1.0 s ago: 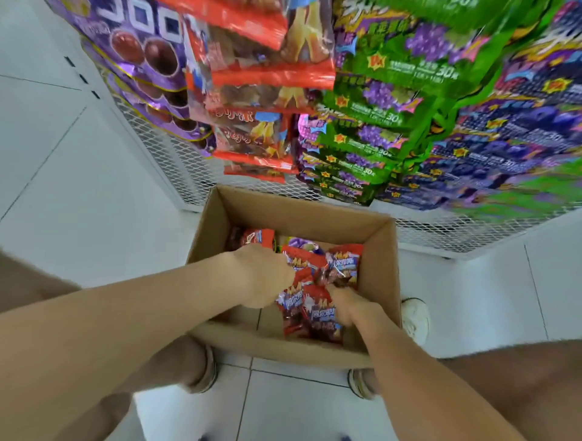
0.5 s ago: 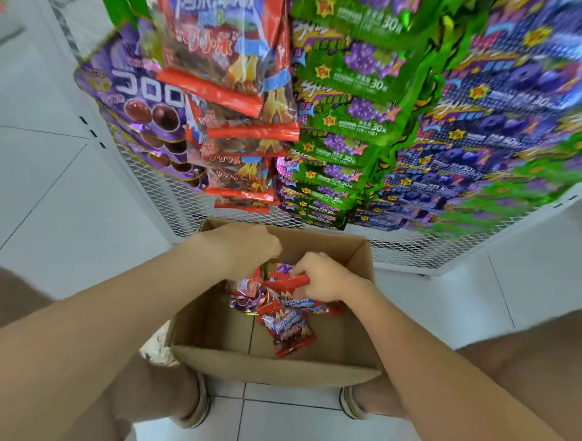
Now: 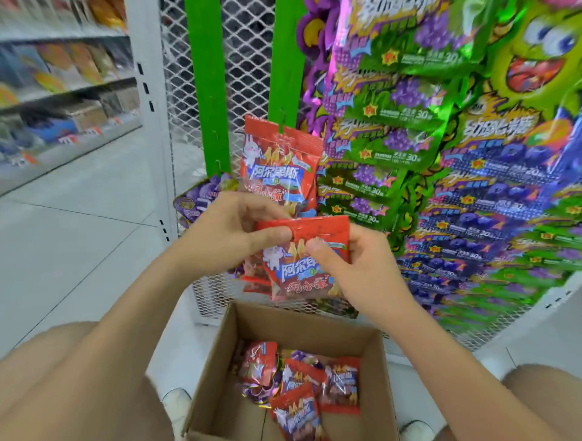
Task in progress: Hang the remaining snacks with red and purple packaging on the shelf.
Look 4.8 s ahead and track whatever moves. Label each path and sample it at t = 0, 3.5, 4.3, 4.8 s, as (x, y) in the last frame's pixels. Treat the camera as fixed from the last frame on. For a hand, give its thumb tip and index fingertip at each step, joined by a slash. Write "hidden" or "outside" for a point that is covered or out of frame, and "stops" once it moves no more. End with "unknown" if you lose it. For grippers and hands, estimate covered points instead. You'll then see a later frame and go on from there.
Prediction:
red candy packet: (307, 257) (283, 153) stops
red candy packet: (297, 415) (297, 326) (304, 77) (291, 73)
left hand: (288, 232)/(291, 229) (279, 307)/(268, 306) (266, 43)/(283, 45) (285, 9)/(300, 36)
right hand: (313, 241)/(307, 238) (304, 315)/(295, 318) (306, 18)/(315, 9) outside/(329, 6)

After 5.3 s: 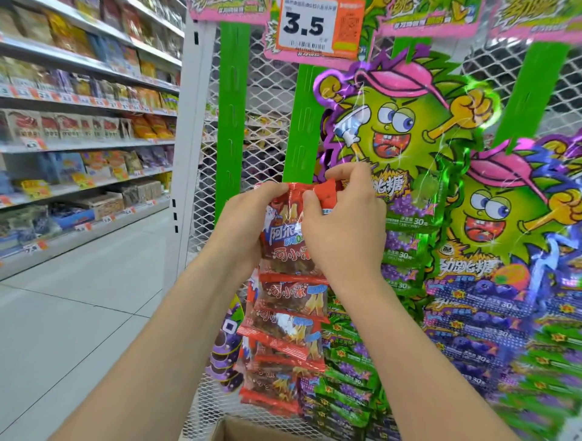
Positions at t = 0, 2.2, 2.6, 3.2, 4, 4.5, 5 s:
red candy packet: (293, 232) hidden hidden (297, 270) stops
red candy packet: hidden outside outside outside (308, 205) (307, 198) (291, 220)
right hand: (311, 187)/(332, 174) outside outside (281, 414)/(276, 411) (322, 150)/(328, 142) (314, 140)/(322, 137) (314, 164)/(325, 162)

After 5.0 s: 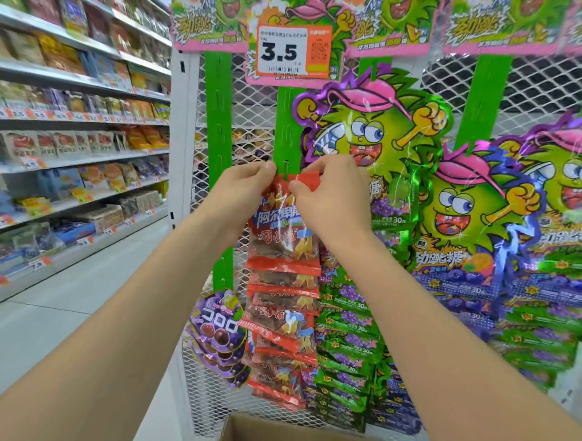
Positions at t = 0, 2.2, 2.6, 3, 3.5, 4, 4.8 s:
red candy packet: (285, 223) (282, 247) stops
red candy packet: hidden outside (279, 393) (298, 246) (297, 175) (297, 179) hidden
left hand: (276, 166)/(286, 180) (267, 417)/(258, 419) (256, 333)/(261, 345) (260, 180)/(275, 176) (274, 118)/(278, 135) (283, 124)/(287, 141) outside
right hand: (295, 174)/(306, 172) outside/(283, 440) (296, 365)/(290, 354) (310, 205)/(308, 206) (300, 123)/(300, 122) (306, 125)/(306, 131) outside

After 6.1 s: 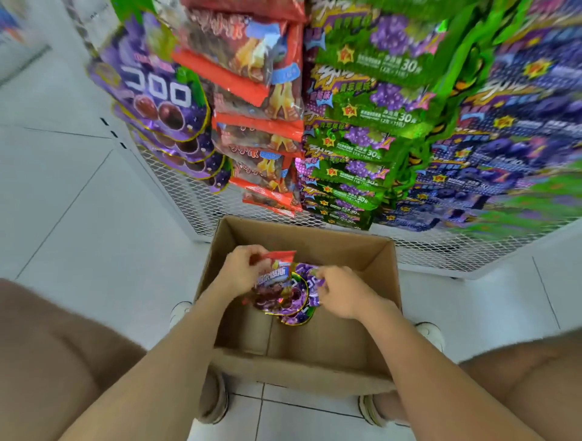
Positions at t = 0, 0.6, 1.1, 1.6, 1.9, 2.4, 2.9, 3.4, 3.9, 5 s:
red candy packet: (271, 280) (212, 158) hidden hidden hidden hidden hidden hidden hidden hidden
purple grape gummy pouch: hidden hidden hidden hidden hidden hidden hidden (263, 303) (268, 276) (254, 254)
left hand: (269, 264)/(269, 267) (233, 98)/(238, 129) unknown
right hand: (323, 288)/(319, 285) (274, 123)/(284, 150) unknown

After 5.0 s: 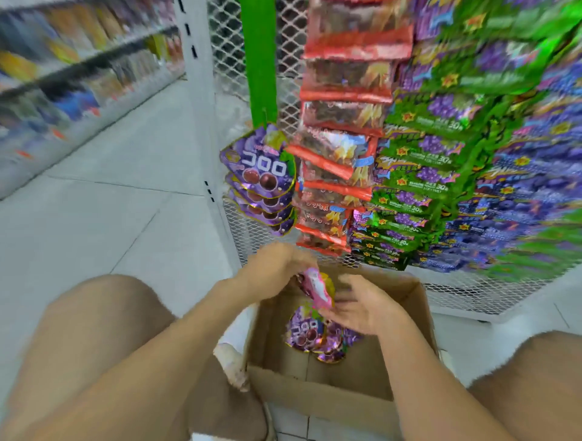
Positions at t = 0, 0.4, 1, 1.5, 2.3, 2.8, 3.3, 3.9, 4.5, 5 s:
purple grape gummy pouch: (316, 286) (317, 229) (287, 165) (289, 178) (284, 170) (286, 165) (270, 146) stops
purple grape gummy pouch: hidden (267, 295) (267, 295) (267, 295) (267, 295) (267, 295) (267, 295) (286, 309) (282, 308) (275, 283)
left hand: (305, 263)/(311, 267) (285, 202)/(291, 181) (252, 141)/(247, 146) (251, 119)/(261, 104) (250, 90)/(266, 101) (256, 156)/(254, 125) (269, 276)/(261, 281) (246, 329)/(249, 319) (271, 402)/(257, 395) (269, 252)/(261, 260)
right hand: (331, 281)/(328, 294) (302, 223)/(296, 223) (282, 120)/(269, 116) (281, 125)/(277, 131) (275, 87)/(279, 89) (291, 139)/(289, 125) (300, 299)/(306, 307) (292, 325)/(308, 314) (299, 307)/(300, 310) (300, 276)/(295, 263)

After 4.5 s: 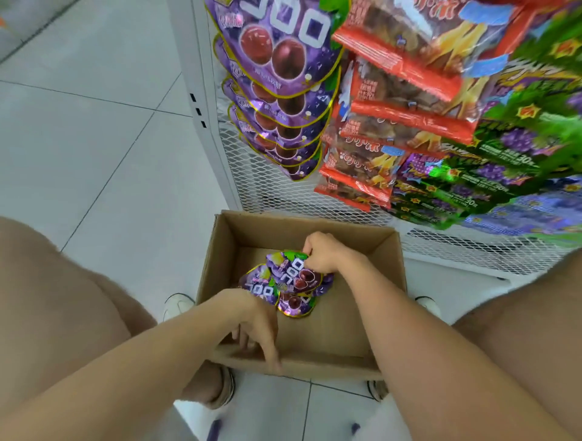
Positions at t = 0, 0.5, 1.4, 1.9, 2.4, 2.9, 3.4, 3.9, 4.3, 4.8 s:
purple grape gummy pouch: (295, 271) (295, 257) outside outside (297, 5) (308, 39) (274, 6) stops
purple grape gummy pouch: (260, 286) (260, 286) (260, 286) (260, 286) (260, 286) (260, 286) (260, 286) (268, 271) (270, 277) (292, 265)
left hand: (280, 370)/(263, 355) (284, 206)/(273, 216) outside outside outside outside (285, 220)/(273, 223) (265, 282)/(256, 266) (267, 293)/(253, 264) (298, 272)/(280, 262)
right hand: (311, 263)/(311, 265) (327, 243)/(320, 224) outside outside outside outside (308, 194)/(317, 200) (332, 276)/(334, 276) (329, 284)/(328, 285) (309, 271)/(314, 248)

